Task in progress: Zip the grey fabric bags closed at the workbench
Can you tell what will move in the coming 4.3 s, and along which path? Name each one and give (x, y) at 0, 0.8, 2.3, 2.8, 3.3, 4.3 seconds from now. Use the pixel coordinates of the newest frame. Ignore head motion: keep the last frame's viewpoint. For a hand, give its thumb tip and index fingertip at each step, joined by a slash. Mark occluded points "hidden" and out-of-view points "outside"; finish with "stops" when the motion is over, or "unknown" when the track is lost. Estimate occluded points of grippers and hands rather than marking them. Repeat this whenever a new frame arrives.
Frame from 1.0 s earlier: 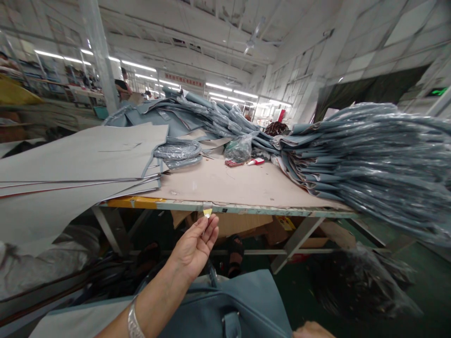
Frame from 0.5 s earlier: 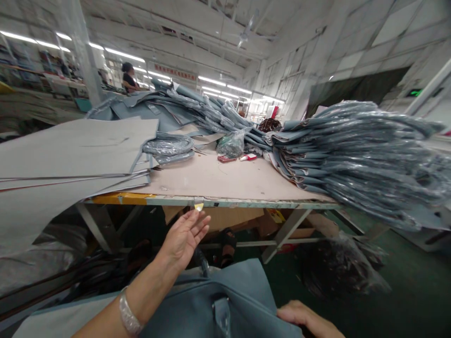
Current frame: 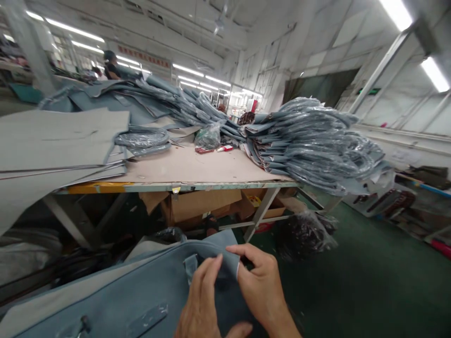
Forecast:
blue-grey fabric bag with grey lining: (151, 296) (129, 336) hidden outside (130, 278) (157, 217)
left hand: (232, 313)/(218, 259) (212, 278)/(207, 256) unknown
right hand: (236, 261)/(224, 254) (223, 307)/(220, 258) unknown

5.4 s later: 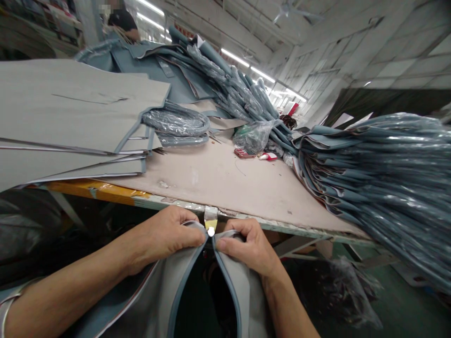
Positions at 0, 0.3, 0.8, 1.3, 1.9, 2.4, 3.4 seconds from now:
blue-grey fabric bag with grey lining: (180, 291) (179, 291) (183, 286) (191, 280) (193, 284) (189, 291) (198, 275)
left hand: (208, 240)/(199, 245) (209, 237)/(200, 242) (211, 236)/(202, 241) (214, 238)/(206, 239) (213, 235)/(206, 237) (212, 236)/(201, 240) (217, 226)/(208, 234)
right hand: (215, 244)/(229, 250) (216, 242)/(229, 248) (213, 238)/(225, 246) (214, 235)/(224, 244) (215, 234)/(224, 245) (217, 234)/(225, 245) (218, 228)/(219, 241)

